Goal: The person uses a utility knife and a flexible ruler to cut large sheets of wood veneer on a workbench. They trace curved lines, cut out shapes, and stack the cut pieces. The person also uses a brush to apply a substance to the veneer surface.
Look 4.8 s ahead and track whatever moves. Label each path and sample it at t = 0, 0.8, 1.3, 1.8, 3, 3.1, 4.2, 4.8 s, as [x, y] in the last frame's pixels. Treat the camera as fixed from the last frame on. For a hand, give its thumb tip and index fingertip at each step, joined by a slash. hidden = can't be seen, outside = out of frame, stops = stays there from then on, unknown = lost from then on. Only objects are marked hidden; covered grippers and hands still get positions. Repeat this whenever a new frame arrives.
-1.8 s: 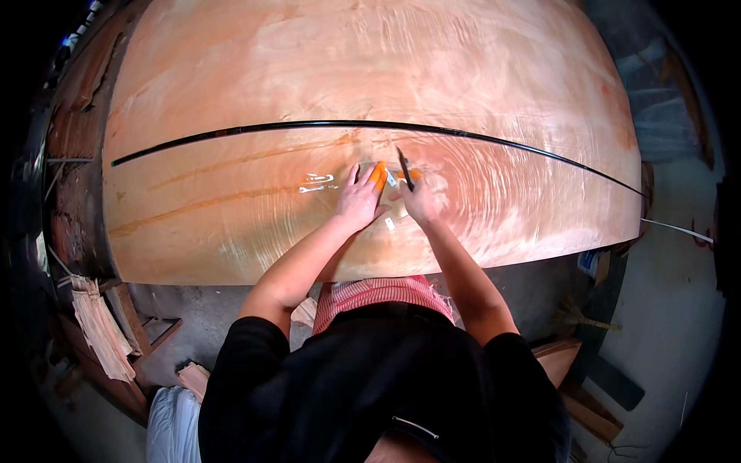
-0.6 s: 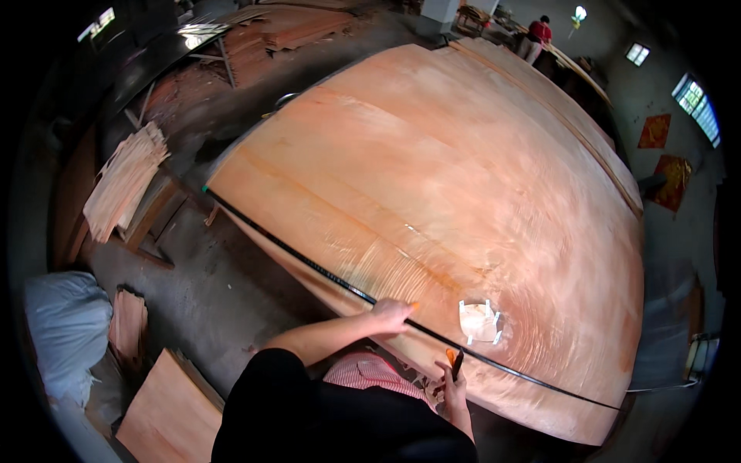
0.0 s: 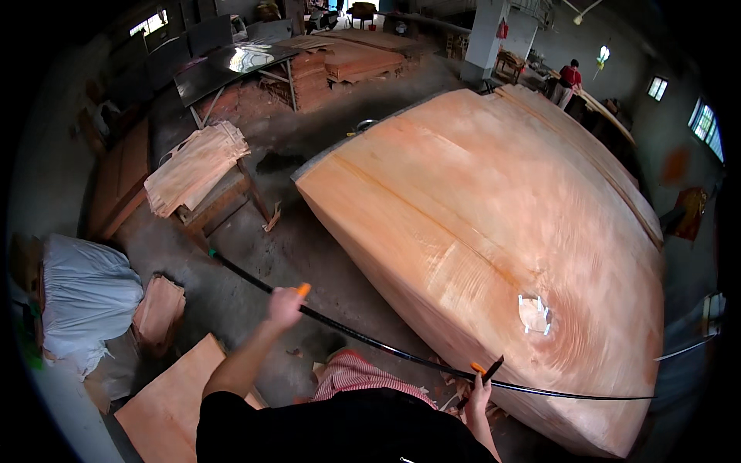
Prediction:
long black rod with green end cap: [417, 359] [353, 268] [406, 215] [408, 170] [337, 164] [338, 164] [276, 180] [166, 247]
black utility knife: [489, 374] [419, 286] [357, 181] [377, 147] [312, 211] [313, 210] [288, 187] [166, 264]
veneer sheet with taped patch: [509, 255] [509, 255] [509, 255] [509, 255] [418, 210] [417, 210] [386, 187] [262, 345]
left hand: [303, 307]/[302, 300] [216, 211]/[214, 204] [276, 190]/[283, 184] [313, 156]/[319, 156] [326, 156]/[326, 158] [328, 156]/[327, 158] [312, 158]/[315, 166] [262, 227]/[267, 230]
right hand: [480, 374]/[477, 371] [412, 276]/[411, 282] [356, 181]/[353, 181] [379, 149]/[381, 141] [307, 206]/[314, 206] [308, 205]/[313, 205] [294, 175]/[291, 178] [170, 266]/[170, 261]

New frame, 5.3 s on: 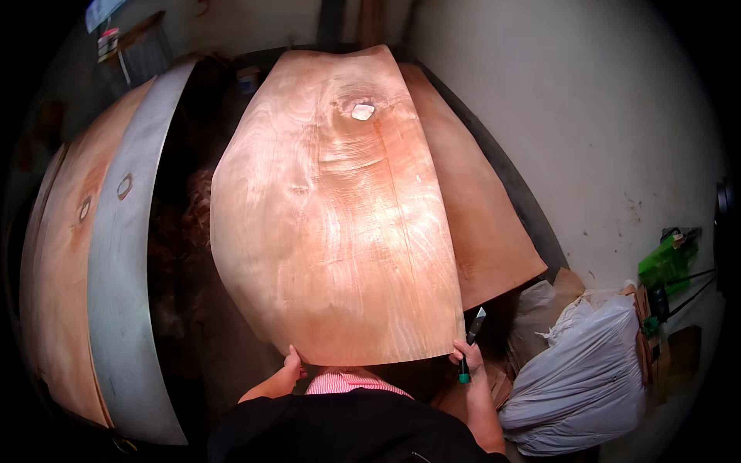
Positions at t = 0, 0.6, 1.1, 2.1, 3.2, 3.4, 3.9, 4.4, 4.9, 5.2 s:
long black rod with green end cap: [464, 370] [531, 316] [540, 287] [544, 284] [531, 286] [531, 289] [522, 297] [521, 301] [541, 307] [507, 200]
black utility knife: [475, 329] [533, 284] [538, 259] [536, 262] [525, 268] [524, 272] [516, 281] [515, 287] [549, 325] [564, 319]
veneer sheet with taped patch: [342, 191] [391, 175] [410, 170] [403, 182] [393, 221] [394, 223] [421, 260] [422, 262] [444, 220] [425, 206]
left hand: [292, 343]/[302, 357] [322, 343]/[326, 341] [370, 325]/[368, 327] [411, 327]/[406, 331] [395, 333]/[398, 335] [395, 335]/[398, 336] [419, 332]/[421, 334] [414, 329]/[410, 329] [404, 336]/[405, 336] [425, 339]/[417, 342]
right hand: [455, 340]/[459, 346] [521, 295]/[522, 299] [530, 270]/[533, 276] [534, 268]/[536, 263] [522, 276]/[524, 271] [521, 278]/[524, 274] [514, 287]/[519, 281] [513, 290]/[518, 286] [546, 322]/[549, 326] [559, 317]/[563, 320]

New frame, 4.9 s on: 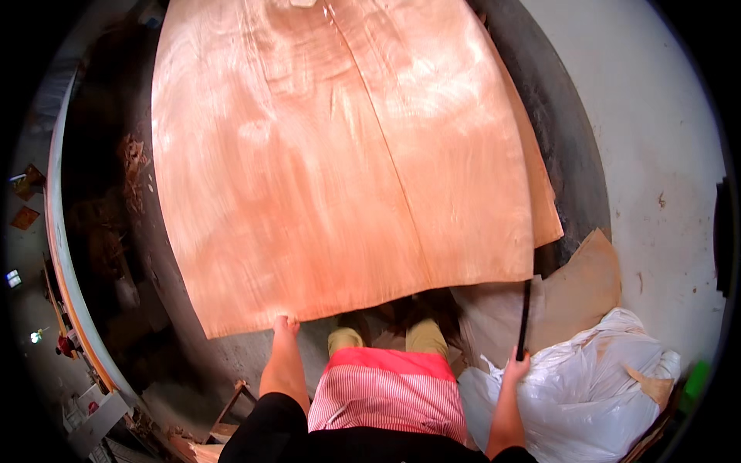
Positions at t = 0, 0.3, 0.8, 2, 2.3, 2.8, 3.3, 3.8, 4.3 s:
long black rod with green end cap: [526, 310] [506, 71] [348, 50] [94, 270] [67, 292] [73, 288] [61, 263] [54, 277] [56, 290]
black utility knife: [520, 352] [543, 364] [479, 366] [343, 407] [222, 394] [132, 342] [96, 308] [85, 318] [83, 329]
veneer sheet with taped patch: [342, 127] [324, 100] [273, 77] stops
veneer sheet with open knot hole: [69, 268] [69, 268] [69, 268] [69, 268] [69, 268] [69, 268] [69, 268] [69, 268] [75, 347]
left hand: [284, 314]/[289, 312] [299, 329]/[292, 328] [303, 319]/[296, 308] [227, 388]/[225, 379] [210, 391]/[210, 383] [180, 393]/[183, 391] [140, 379]/[143, 379] [124, 381]/[125, 381] [117, 383]/[119, 386]
right hand: [516, 347]/[522, 351] [537, 357]/[542, 364] [473, 365]/[475, 371] [331, 407]/[341, 409] [217, 393]/[232, 400] [132, 344]/[145, 353] [97, 310]/[104, 318] [88, 318]/[95, 326] [86, 329]/[93, 335]

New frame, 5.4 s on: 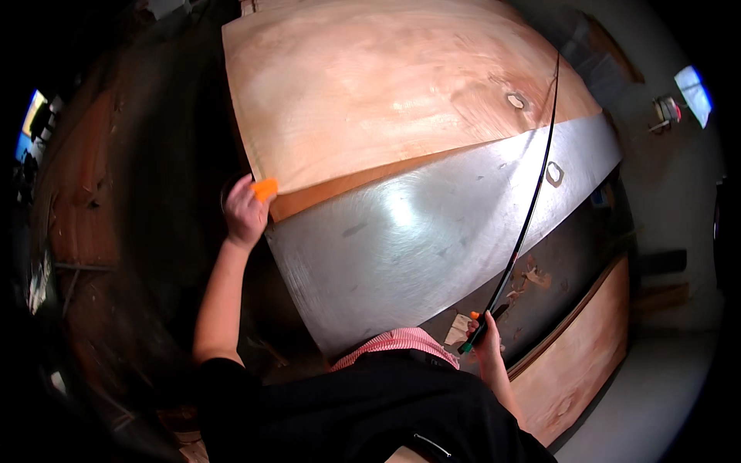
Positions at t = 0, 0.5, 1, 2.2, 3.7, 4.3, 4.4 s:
long black rod with green end cap: [536, 197] [553, 192] [548, 188] [430, 80] stops
black utility knife: [496, 315] [502, 317] [479, 322] [486, 336] [579, 197] [574, 162] [576, 153]
veneer sheet with open knot hole: [411, 81] [416, 111] [440, 115] [490, 120] [525, 86] [512, 81] [519, 79]
left hand: [273, 195]/[265, 194] [348, 335]/[342, 334] [414, 311]/[414, 308] [421, 300]/[418, 288] [560, 199]/[554, 202] [513, 194]/[510, 194] [512, 194]/[508, 194]
right hand: [488, 312]/[474, 315] [495, 313]/[483, 316] [481, 310]/[469, 308] [485, 335]/[477, 336] [581, 202]/[580, 197] [572, 159]/[569, 161] [573, 144]/[571, 149]

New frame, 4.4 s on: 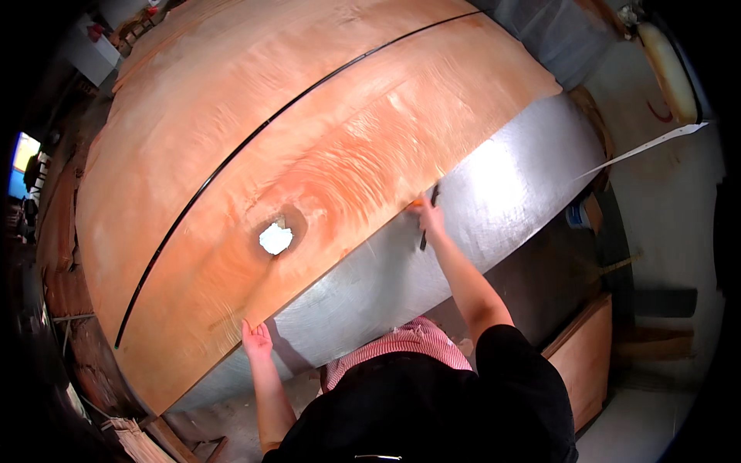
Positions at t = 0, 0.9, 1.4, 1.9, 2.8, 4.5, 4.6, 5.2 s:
black utility knife: [430, 215] [456, 291] [414, 354] [385, 372] [308, 403] [143, 371] [145, 373] [150, 378]
veneer sheet with open knot hole: [266, 127] [285, 157] [229, 198] [224, 206] stops
yellow-handled brush: [105, 332] [105, 332] [105, 332] [105, 332] [105, 332] [105, 332] [105, 332] [98, 314]
left hand: [241, 320]/[247, 315] [257, 362]/[264, 359] [262, 361]/[269, 363] [283, 397]/[289, 397] [275, 456]/[279, 456] [120, 343]/[121, 339] [120, 340]/[124, 338] [108, 318]/[110, 319]
right hand: [421, 198]/[420, 207] [449, 276]/[448, 281] [405, 356]/[405, 360] [383, 380]/[386, 381] [313, 409]/[315, 409] [139, 364]/[140, 368] [141, 365]/[142, 369] [149, 368]/[150, 372]

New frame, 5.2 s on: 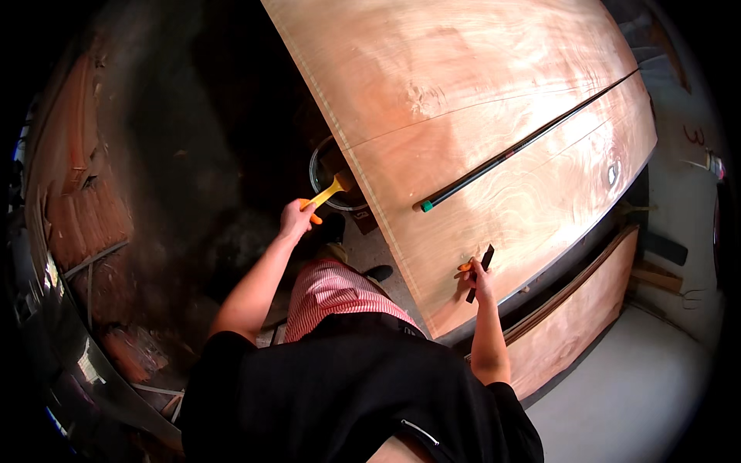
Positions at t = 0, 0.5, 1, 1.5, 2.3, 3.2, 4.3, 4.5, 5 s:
black utility knife: [480, 272] [517, 228] [499, 230] [497, 232] [498, 229] [500, 227] [497, 228] [498, 231] [502, 236]
yellow-handled brush: [328, 192] [321, 183] [336, 134] [550, 75] [473, 95] [309, 169] [365, 114] [457, 69] [584, 81]
left hand: [313, 203]/[313, 207] [308, 189]/[305, 191] [308, 142]/[309, 145] [542, 69]/[533, 65] [466, 82]/[461, 77] [288, 171]/[283, 166] [338, 96]/[333, 101] [447, 51]/[439, 54] [581, 75]/[581, 77]
right hand: [475, 258]/[469, 266] [510, 229]/[515, 224] [499, 231]/[515, 218] [498, 231]/[511, 218] [499, 228]/[514, 216] [502, 223]/[515, 213] [497, 228]/[509, 218] [500, 228]/[512, 216] [502, 230]/[505, 219]

